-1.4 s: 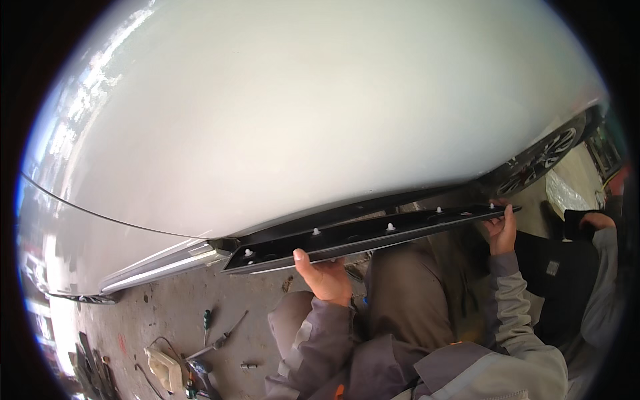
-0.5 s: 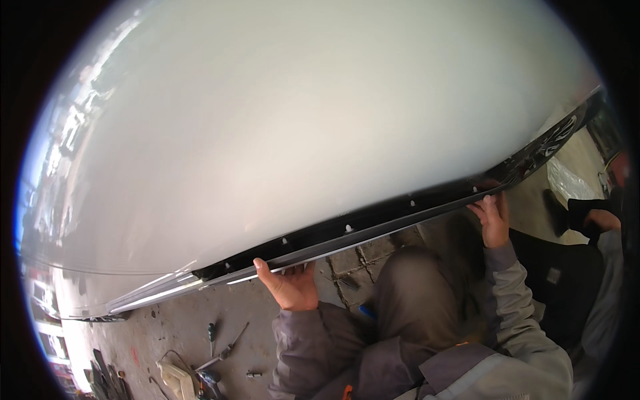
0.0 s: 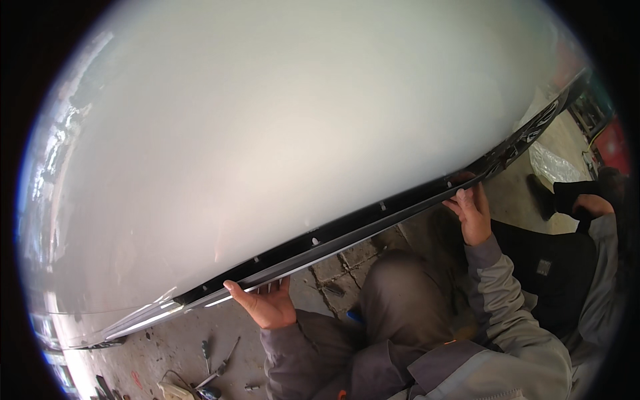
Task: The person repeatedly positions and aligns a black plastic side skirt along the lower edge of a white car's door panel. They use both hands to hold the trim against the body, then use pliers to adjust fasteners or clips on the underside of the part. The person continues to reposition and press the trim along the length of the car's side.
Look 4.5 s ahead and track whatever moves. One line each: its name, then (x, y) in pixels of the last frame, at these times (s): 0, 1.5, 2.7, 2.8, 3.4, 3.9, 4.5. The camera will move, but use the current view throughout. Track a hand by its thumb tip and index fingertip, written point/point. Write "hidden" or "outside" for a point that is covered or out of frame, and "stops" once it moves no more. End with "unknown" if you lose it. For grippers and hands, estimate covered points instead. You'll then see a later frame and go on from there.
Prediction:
black plastic side skirt trim: (322, 246) (328, 328) (335, 347) (336, 348) (338, 299) (329, 269) (321, 244)
left hand: (224, 286)/(240, 265) (275, 399)/(277, 359) outside/(281, 371) outside/(281, 371) (246, 345)/(250, 307) (240, 297)/(254, 273) (227, 279)/(247, 266)
right hand: (459, 189)/(459, 171) (374, 322)/(380, 309) (396, 324)/(404, 317) (394, 324)/(403, 319) (492, 205)/(481, 195) (512, 192)/(480, 188) (496, 169)/(476, 165)

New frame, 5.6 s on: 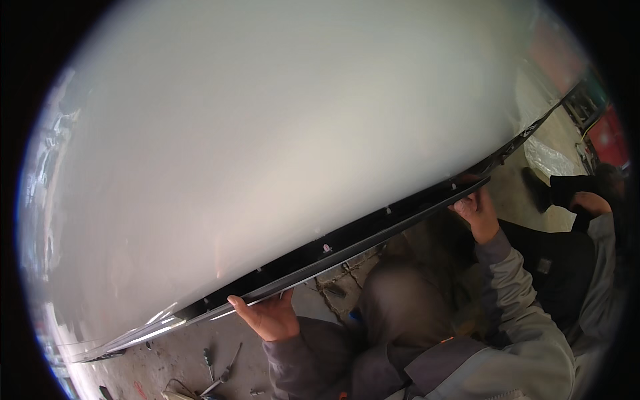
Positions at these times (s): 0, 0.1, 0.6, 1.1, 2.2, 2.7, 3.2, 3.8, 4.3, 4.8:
black plastic side skirt trim: (330, 254) (330, 254) (335, 249) (336, 248) (352, 243) (349, 241) (351, 236) (332, 247) (334, 258) (331, 323)
left hand: (227, 302)/(243, 272) (227, 301)/(242, 272) (224, 300)/(240, 271) (222, 298)/(240, 269) (225, 301)/(239, 274) (223, 296)/(239, 272) (223, 294)/(244, 266) (222, 296)/(235, 272) (239, 316)/(242, 282) (266, 377)/(274, 334)
right hand: (455, 204)/(460, 176) (455, 205)/(460, 176) (439, 213)/(437, 185) (438, 204)/(434, 187) (477, 176)/(448, 185) (449, 202)/(460, 182) (445, 198)/(456, 173) (444, 191)/(447, 197) (428, 250)/(426, 250) (374, 312)/(396, 302)

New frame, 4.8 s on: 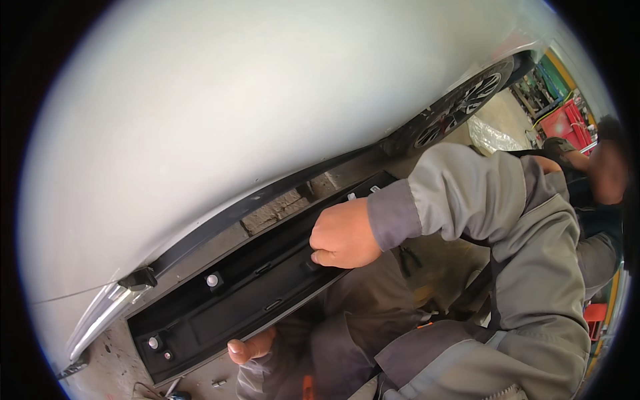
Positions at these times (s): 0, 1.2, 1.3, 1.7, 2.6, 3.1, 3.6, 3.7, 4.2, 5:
black plastic side skirt trim: (275, 275) (287, 199) (284, 197) (282, 195) (295, 185) (286, 187) (261, 202) (263, 200) (260, 205) (263, 209)
left hand: (215, 346)/(217, 295) (181, 267)/(194, 237) (179, 265)/(192, 236) (169, 259)/(187, 235) (170, 256)/(188, 230) (166, 251)/(186, 232) (169, 245)/(185, 224) (168, 244)/(184, 224) (185, 233)/(214, 218) (163, 253)/(211, 266)
right hand: (319, 259)/(340, 250) (420, 148)/(402, 140) (412, 144)/(397, 137) (402, 143)/(388, 146) (418, 137)/(397, 130) (410, 133)/(400, 123) (310, 185)/(320, 179) (309, 179)/(319, 171) (294, 193)/(292, 187) (287, 204)/(285, 204)

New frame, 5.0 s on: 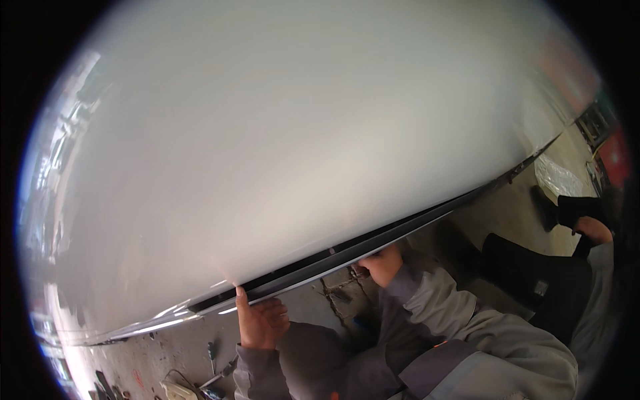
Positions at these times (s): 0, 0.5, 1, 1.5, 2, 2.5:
left hand: (235, 289)/(278, 300) (240, 288)/(270, 289) (306, 289)/(287, 273) (305, 284)/(287, 268) (226, 314)/(240, 302) (211, 305)/(224, 287)
right hand: (356, 255)/(354, 255) (350, 260)/(344, 255) (330, 274)/(328, 270) (330, 274)/(321, 267) (336, 270)/(325, 266) (343, 271)/(334, 271)

